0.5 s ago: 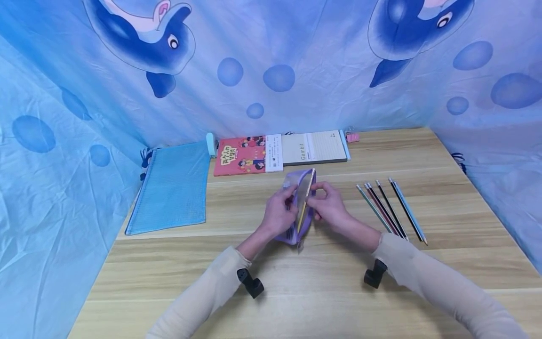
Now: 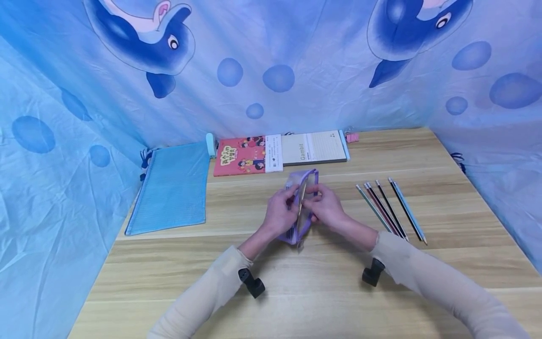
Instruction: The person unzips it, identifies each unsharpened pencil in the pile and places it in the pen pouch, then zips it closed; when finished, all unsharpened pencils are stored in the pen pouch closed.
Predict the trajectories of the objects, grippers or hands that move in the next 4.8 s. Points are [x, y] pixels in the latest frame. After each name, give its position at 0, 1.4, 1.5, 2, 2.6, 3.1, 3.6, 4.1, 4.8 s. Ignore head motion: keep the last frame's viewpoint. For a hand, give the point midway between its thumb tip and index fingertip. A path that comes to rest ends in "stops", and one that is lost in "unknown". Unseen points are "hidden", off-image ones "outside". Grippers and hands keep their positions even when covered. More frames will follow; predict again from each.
dark striped unsharpened pencil: [406, 210] [406, 210] [406, 210] [406, 210] [405, 213] [402, 209] [367, 198] [328, 194] [306, 203]
right hand: [300, 198] [395, 183] [400, 186] [400, 195] [394, 198] [392, 197] [366, 185] [330, 183] [308, 193]

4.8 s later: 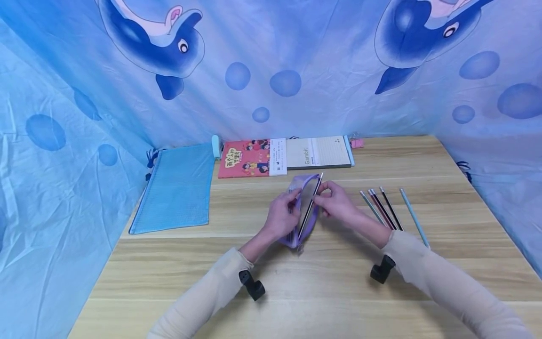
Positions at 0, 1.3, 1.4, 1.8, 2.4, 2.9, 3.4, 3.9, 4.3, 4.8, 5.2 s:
translucent purple zip pen pouch: [301, 211] [299, 211] [298, 211] [304, 210] [301, 206] [301, 207] [306, 197] [307, 194] [308, 196] [311, 200] [311, 203]
left hand: [295, 200] [304, 206] [304, 205] [296, 200] [289, 192] [293, 196] [273, 199] [263, 199] [268, 194] [271, 196] [272, 197]
right hand: [312, 197] [310, 207] [309, 208] [315, 199] [329, 181] [324, 185] [334, 181] [340, 177] [333, 179] [262, 197] [264, 193]

